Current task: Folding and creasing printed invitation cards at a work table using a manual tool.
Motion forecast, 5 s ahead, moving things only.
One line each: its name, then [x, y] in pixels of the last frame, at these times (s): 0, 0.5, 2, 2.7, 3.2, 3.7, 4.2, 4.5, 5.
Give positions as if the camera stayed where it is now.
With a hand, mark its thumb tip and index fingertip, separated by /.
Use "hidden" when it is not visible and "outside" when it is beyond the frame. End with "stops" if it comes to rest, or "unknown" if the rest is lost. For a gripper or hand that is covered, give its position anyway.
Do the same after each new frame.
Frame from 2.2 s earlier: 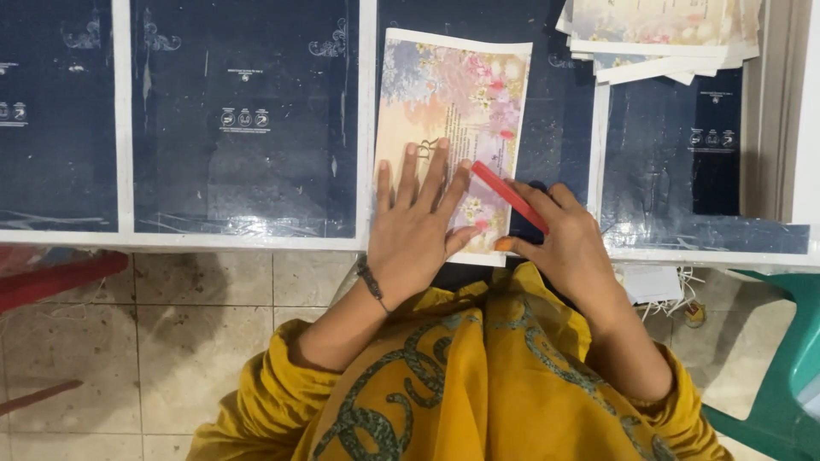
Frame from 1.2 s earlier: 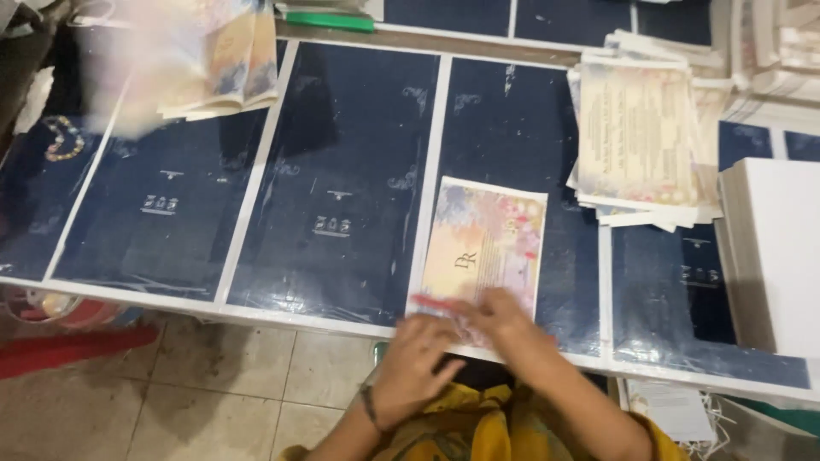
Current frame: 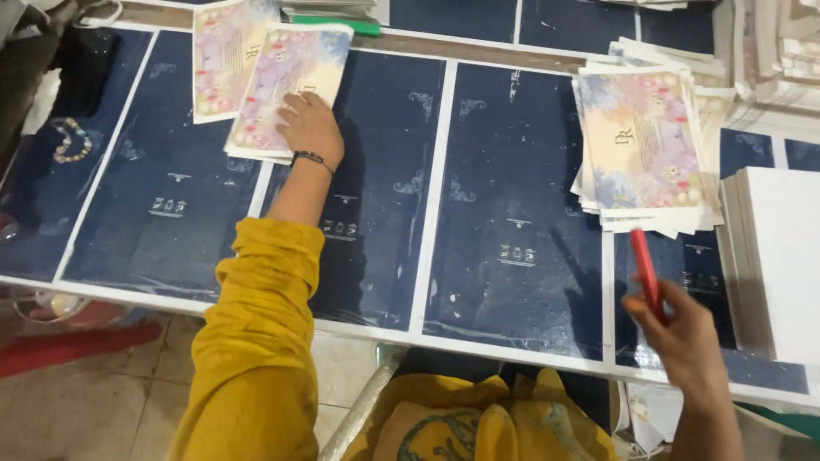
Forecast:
red creasing tool: [647, 275] [582, 282] [588, 332] outside outside outside outside outside outside
floral invitation card: [290, 92] [428, 137] [482, 278] [472, 286] [485, 285] stops
white insert board: [788, 262] [788, 262] [788, 262] [814, 273] outside outside outside outside outside
left hand: [318, 119]/[302, 92] [365, 173]/[375, 138] [335, 343]/[331, 348] [346, 319]/[340, 326] [378, 314]/[365, 320] [387, 312]/[374, 319] stops
right hand: [626, 307]/[637, 292] [566, 290]/[551, 270] [576, 366]/[584, 347] outside outside [770, 308]/outside outside outside outside

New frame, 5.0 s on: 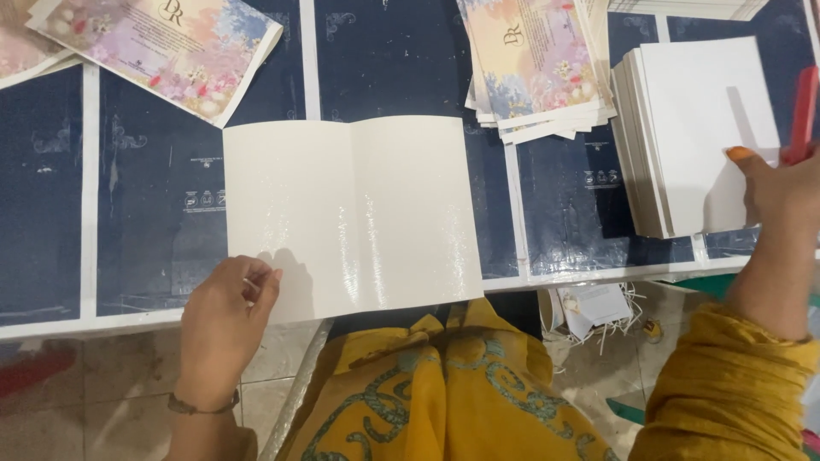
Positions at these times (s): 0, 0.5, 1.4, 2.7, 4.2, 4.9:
red creasing tool: [803, 118] [709, 148] [506, 213] [480, 199] [466, 245] [334, 249]
floral invitation card: [355, 218] [355, 213] [343, 203] [346, 207] [411, 203] [411, 208]
white insert board: [711, 134] [628, 152] [405, 199] [403, 199] hidden hidden
left hand: [275, 275]/[265, 282] [363, 276]/[364, 245] [373, 275]/[361, 250] [358, 277]/[362, 256] [435, 262]/[416, 211] [427, 323]/[459, 304]

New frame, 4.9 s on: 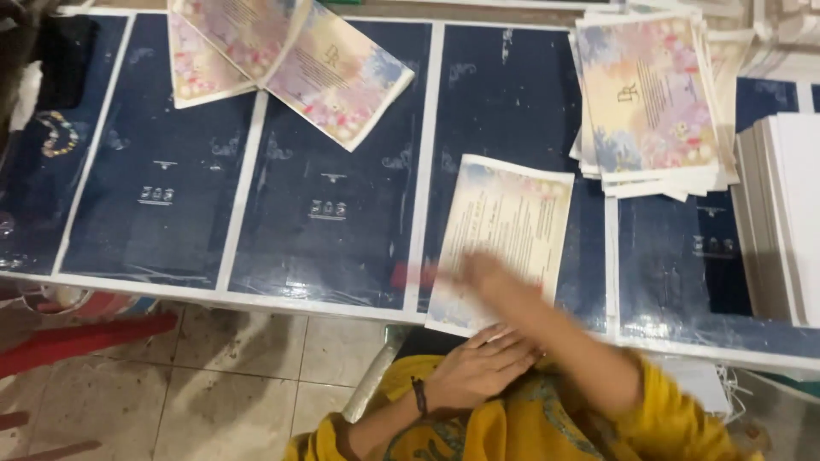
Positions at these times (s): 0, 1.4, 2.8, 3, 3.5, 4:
red creasing tool: [429, 275] [786, 132] [571, 164] [641, 170] outside hidden
floral invitation card: [502, 250] [653, 111] stops
floral invitation card: [340, 77] [337, 75] [436, 257] [424, 251] [436, 259] [436, 240]
white insert board: [801, 211] [801, 211] [801, 211] [801, 211] outside hidden
left hand: [502, 366]/[539, 354] [350, 152]/[346, 141] [338, 151]/[338, 150] [324, 155]/[325, 152] [392, 270]/[395, 245] [457, 299]/[461, 283]
right hand: [449, 267]/[459, 262] [752, 157]/[767, 143] [565, 203]/[574, 181] [624, 205]/[653, 194] outside unknown

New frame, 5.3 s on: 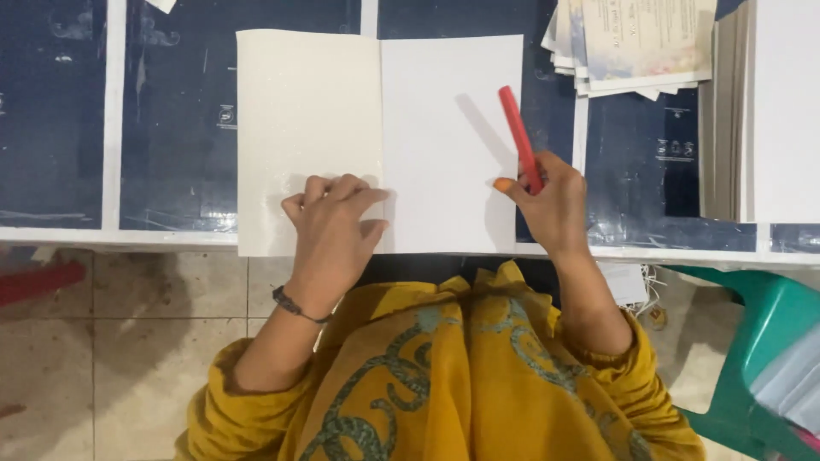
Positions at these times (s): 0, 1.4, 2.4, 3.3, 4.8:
red creasing tool: [520, 141] [498, 193] [371, 146] [694, 26] [404, 212]
floral invitation card: [368, 145] [444, 143] [443, 147] [570, 31] outside
floral invitation card: [161, 4] [161, 4] [161, 4] [161, 4] [476, 170]
left hand: [376, 226]/[385, 204] [474, 226]/[464, 175] [410, 249]/[422, 224] [267, 66]/[269, 52] [398, 250]/[405, 224]
right hand: [497, 184]/[521, 176] [489, 238]/[501, 189] [422, 142]/[407, 167] [616, 87]/[625, 84] [400, 262]/[415, 235]

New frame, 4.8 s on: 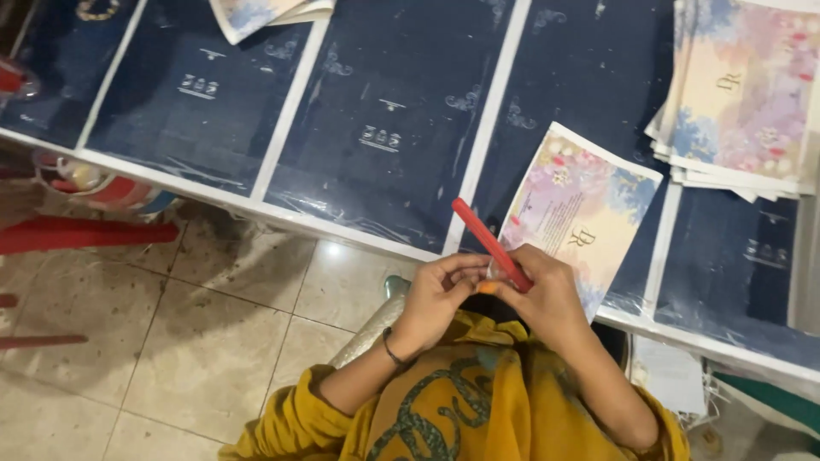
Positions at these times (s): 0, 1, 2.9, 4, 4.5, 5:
red creasing tool: [492, 245] [638, 267] hidden [639, 220] [606, 219] [598, 216]
floral invitation card: [577, 220] [508, 183] [517, 189] [487, 184] [497, 183] [479, 186]
white insert board: outside outside hidden [567, 199] [578, 198] [563, 200]
left hand: [476, 278]/[489, 257] [351, 238]/[352, 230] [528, 259]/[533, 233] [478, 254]/[483, 233] [476, 266]/[490, 250] [421, 269]/[424, 246]
right hand: [478, 288]/[497, 268] [600, 295]/[611, 280] unknown

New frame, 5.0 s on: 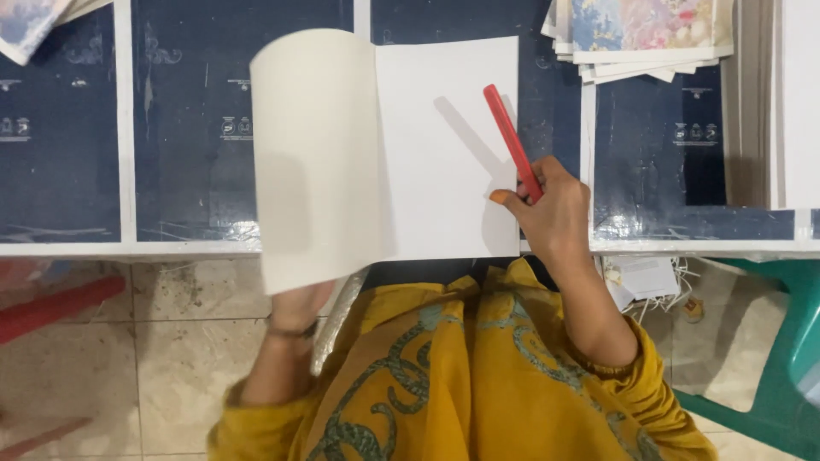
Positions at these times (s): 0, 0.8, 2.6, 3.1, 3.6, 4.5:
red creasing tool: [512, 145] [505, 190] [700, 38] [677, 98] [669, 145] [557, 179]
floral invitation card: [365, 154] [451, 146] [587, 48] outside stops
floral invitation card: hidden hidden outside outside outside [433, 167]
left hand: [345, 257]/[338, 232] [477, 226]/[469, 172] [336, 150]/[328, 136] outside outside [448, 195]/[450, 187]
right hand: [498, 196]/[523, 183] [496, 242]/[508, 189] [645, 103]/[644, 100] [647, 149]/[660, 134] [637, 188]/[644, 175] [561, 180]/[534, 181]

